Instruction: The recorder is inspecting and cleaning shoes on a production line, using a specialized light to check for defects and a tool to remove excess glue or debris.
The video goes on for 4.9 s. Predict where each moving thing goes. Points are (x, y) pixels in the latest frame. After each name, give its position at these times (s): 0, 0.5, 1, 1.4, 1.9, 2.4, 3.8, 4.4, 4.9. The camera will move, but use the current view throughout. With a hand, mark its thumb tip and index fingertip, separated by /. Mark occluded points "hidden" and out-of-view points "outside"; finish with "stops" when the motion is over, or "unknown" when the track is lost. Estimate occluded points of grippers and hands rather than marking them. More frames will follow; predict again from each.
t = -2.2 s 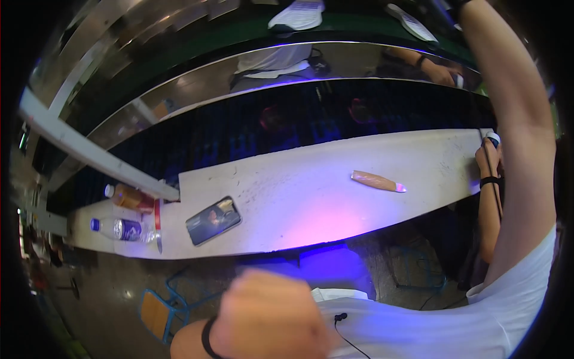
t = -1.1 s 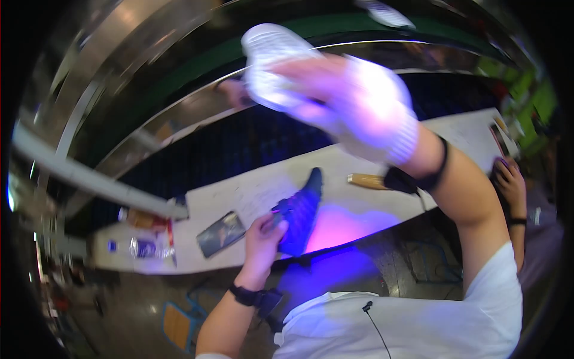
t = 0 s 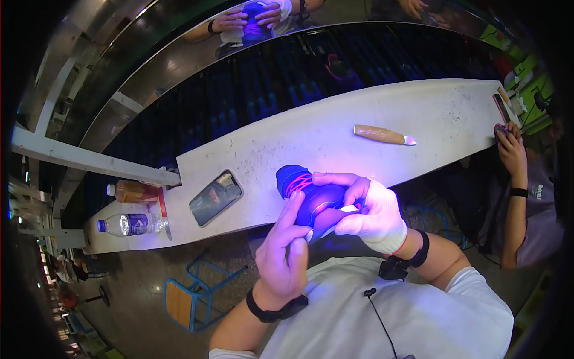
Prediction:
navy sneaker with pink laces: (314, 203) (314, 219) (288, 220) (285, 230) (274, 236) (295, 225) (350, 193) (362, 185) (316, 193)
left hand: (317, 236)/(307, 231) (319, 264)/(294, 255) (256, 244)/(272, 232) (302, 277)/(279, 250) (285, 270)/(249, 233) (294, 262)/(273, 217) (358, 223)/(343, 207) (357, 211)/(351, 184) (334, 222)/(304, 164)
right hand: (334, 235)/(345, 212) (325, 257)/(338, 224) (309, 246)/(314, 224) (312, 251)/(312, 234) (298, 237)/(301, 231) (315, 240)/(324, 211) (378, 230)/(389, 199) (387, 202)/(392, 175) (352, 233)/(318, 152)

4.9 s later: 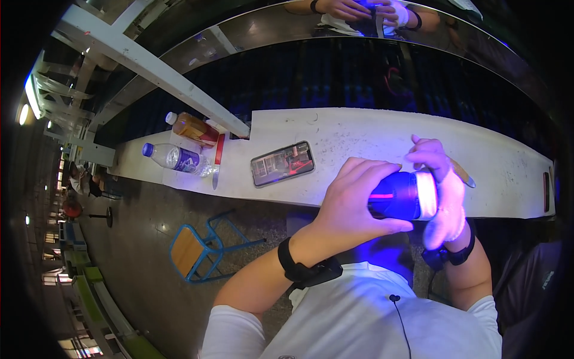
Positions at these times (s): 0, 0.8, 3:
navy sneaker with pink laces: (401, 196) (369, 168) hidden
left hand: (403, 228)/(401, 165) (374, 178)/(355, 152) (350, 217)/(339, 193)
right hand: (421, 243)/(412, 160) (371, 128)/(366, 129) unknown

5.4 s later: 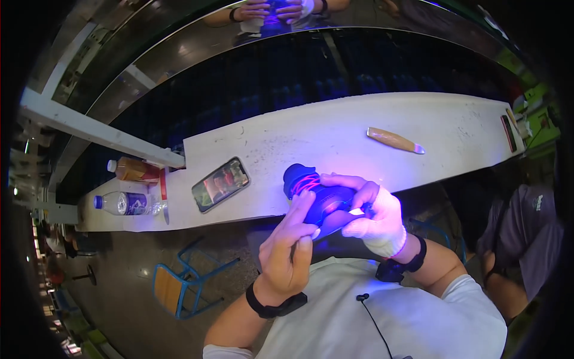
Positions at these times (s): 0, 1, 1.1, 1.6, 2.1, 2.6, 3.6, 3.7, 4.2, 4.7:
navy sneaker with pink laces: (321, 201) (297, 219) (296, 220) (278, 229) (277, 232) (341, 202) (345, 192) (352, 190) (363, 190) (327, 184)
left hand: (314, 234)/(309, 226) (296, 245)/(289, 232) (301, 243)/(290, 230) (283, 268)/(265, 241) (286, 264)/(252, 221) (338, 238)/(335, 214) (360, 232)/(344, 218) (367, 230)/(352, 210) (350, 216)/(348, 186) (339, 213)/(313, 158)
right hand: (343, 235)/(355, 214) (312, 250)/(323, 227) (311, 250)/(320, 227) (299, 237)/(307, 220) (300, 240)/(308, 230) (359, 266)/(363, 212) (364, 239)/(372, 203) (378, 223)/(388, 198) (388, 208)/(387, 181) (338, 201)/(323, 153)

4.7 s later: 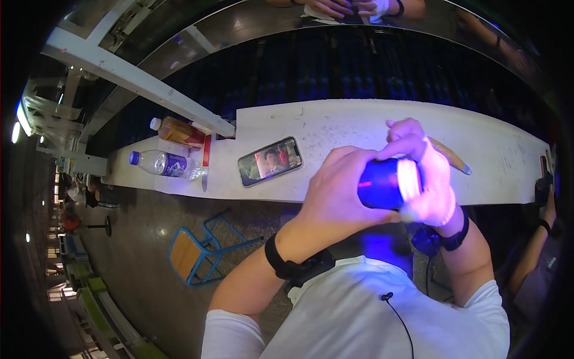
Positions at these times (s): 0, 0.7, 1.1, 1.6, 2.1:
navy sneaker with pink laces: (387, 184) (380, 155) (437, 185) (356, 215) (348, 212)
left hand: (390, 216)/(378, 155) (385, 171)/(357, 138) (425, 221)/(413, 177) (368, 260)/(353, 195) (351, 242)/(341, 210)
right hand: (398, 203)/(390, 152) (379, 110)/(371, 119) (474, 173)/(419, 147) (365, 241)/(376, 180) (356, 239)/(368, 190)

